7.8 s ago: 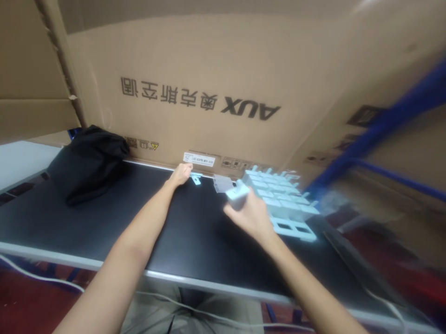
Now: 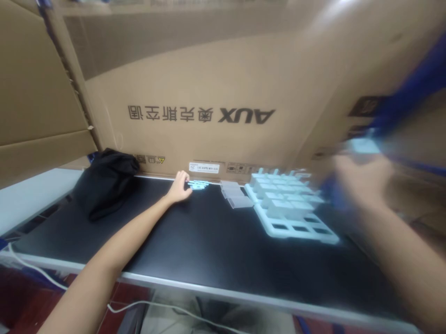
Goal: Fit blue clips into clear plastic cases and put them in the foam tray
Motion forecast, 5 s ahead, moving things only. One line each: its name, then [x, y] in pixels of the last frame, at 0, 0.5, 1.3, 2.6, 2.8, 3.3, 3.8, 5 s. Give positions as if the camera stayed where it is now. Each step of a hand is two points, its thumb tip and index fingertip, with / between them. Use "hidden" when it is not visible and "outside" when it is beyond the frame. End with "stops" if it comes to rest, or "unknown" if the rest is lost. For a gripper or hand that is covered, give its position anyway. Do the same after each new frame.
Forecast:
clear plastic case: hidden [227, 167] [205, 182] [211, 184] [212, 185] [207, 194] [230, 188] [231, 185]
light blue clip: hidden [224, 161] [199, 183] [222, 198] [222, 198] [205, 196] [202, 195] [200, 192]
left hand: [187, 188]/[186, 185] [182, 177]/[182, 184] [191, 186]/[192, 184] [195, 182]/[195, 182] [195, 182]/[196, 185] [195, 184]/[197, 183] [201, 197]/[200, 196] [188, 175]/[193, 177]

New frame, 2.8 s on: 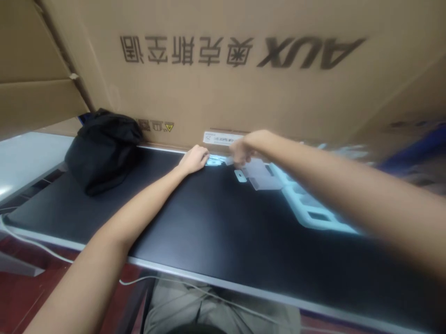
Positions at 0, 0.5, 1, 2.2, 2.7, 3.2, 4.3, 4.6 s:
clear plastic case: [231, 159] [224, 170] [253, 163] [256, 160] stops
light blue clip: [240, 175] [221, 172] [217, 171] [214, 167] [214, 167] [214, 167] [214, 167] hidden
clear plastic case: hidden hidden hidden hidden hidden [410, 202] [227, 196] [230, 190]
light blue clip: hidden hidden hidden hidden [353, 191] [441, 190] [220, 188] [223, 180]
left hand: [209, 155]/[208, 158] [209, 157]/[211, 156] [215, 173]/[213, 171] [201, 146]/[207, 148] [202, 155]/[210, 152] [209, 147]/[210, 150] [208, 152]/[214, 149] [236, 173]/[237, 171]
right hand: [233, 165]/[236, 161] [229, 174]/[222, 171] [255, 164]/[255, 152] [366, 194]/[392, 180] unknown

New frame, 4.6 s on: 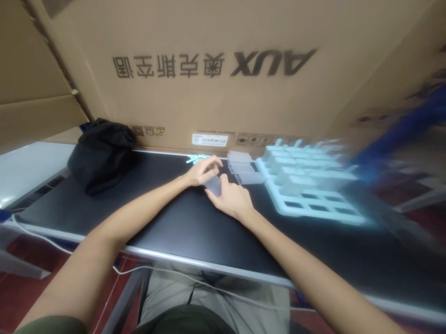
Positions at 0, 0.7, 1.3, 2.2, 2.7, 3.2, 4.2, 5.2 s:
clear plastic case: [214, 186] [239, 167] [241, 160] [238, 161] [238, 161] [238, 161] [238, 161] hidden
light blue clip: [207, 176] [189, 148] [199, 158] hidden hidden hidden hidden hidden
clear plastic case: hidden hidden hidden hidden [299, 186] [300, 187] [274, 162] [208, 149]
light blue clip: hidden hidden hidden hidden [300, 174] [300, 174] [278, 149] [204, 148]
left hand: [218, 170]/[221, 168] [188, 144]/[181, 152] [191, 156]/[199, 156] [193, 157]/[197, 156] [198, 150]/[195, 159] [191, 152]/[191, 144] [195, 148]/[194, 157] [185, 150]/[188, 154]
right hand: [208, 190]/[219, 184] [232, 172]/[246, 166] [244, 164]/[246, 154] [255, 141]/[258, 133] [285, 179]/[306, 171] [274, 188]/[293, 193] [258, 162]/[267, 157] [211, 153]/[209, 145]

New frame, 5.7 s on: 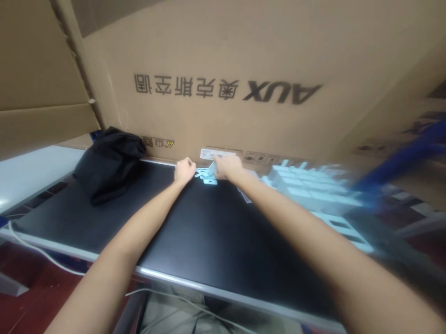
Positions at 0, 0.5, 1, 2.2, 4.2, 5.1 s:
clear plastic case: [215, 168] [218, 168] [221, 166] [257, 189] stops
clear plastic case: hidden hidden hidden hidden [335, 208] [365, 198]
light blue clip: hidden hidden hidden hidden [336, 195] [377, 184]
left hand: [192, 164]/[193, 167] [193, 164]/[195, 166] [197, 167]/[198, 166] [205, 173]/[208, 173] [227, 193]/[229, 190] [231, 173]/[233, 174]
right hand: [218, 172]/[217, 162] [211, 171]/[219, 163] [215, 174]/[221, 162] [258, 198]/[250, 185] [320, 205]/[341, 209] [334, 194]/[353, 187]

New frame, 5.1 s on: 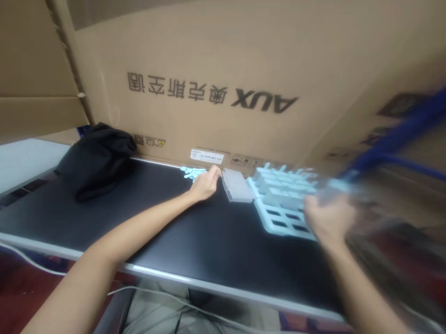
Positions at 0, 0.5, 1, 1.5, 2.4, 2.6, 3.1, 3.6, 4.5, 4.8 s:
clear plastic case: [329, 197] [234, 192] [219, 200] [214, 201] [214, 202] [214, 200] [249, 177] [237, 174] stops
light blue clip: [339, 185] [229, 184] [214, 190] [208, 190] [204, 181] hidden hidden hidden hidden hidden
left hand: [218, 173]/[221, 175] [199, 151]/[202, 158] [218, 189]/[224, 186] [213, 190]/[210, 189] [210, 192]/[210, 190] [208, 186]/[206, 187] [209, 185]/[208, 184] [226, 195]/[234, 192] [227, 194]/[229, 194] [226, 193]/[228, 193]
right hand: [306, 193]/[321, 188] [231, 197]/[238, 189] [216, 207]/[222, 197] [213, 208]/[218, 197] [209, 208]/[217, 198] [208, 206]/[216, 197] [242, 181]/[245, 168] [235, 174]/[236, 163] [296, 204]/[299, 200] [278, 202]/[290, 214]

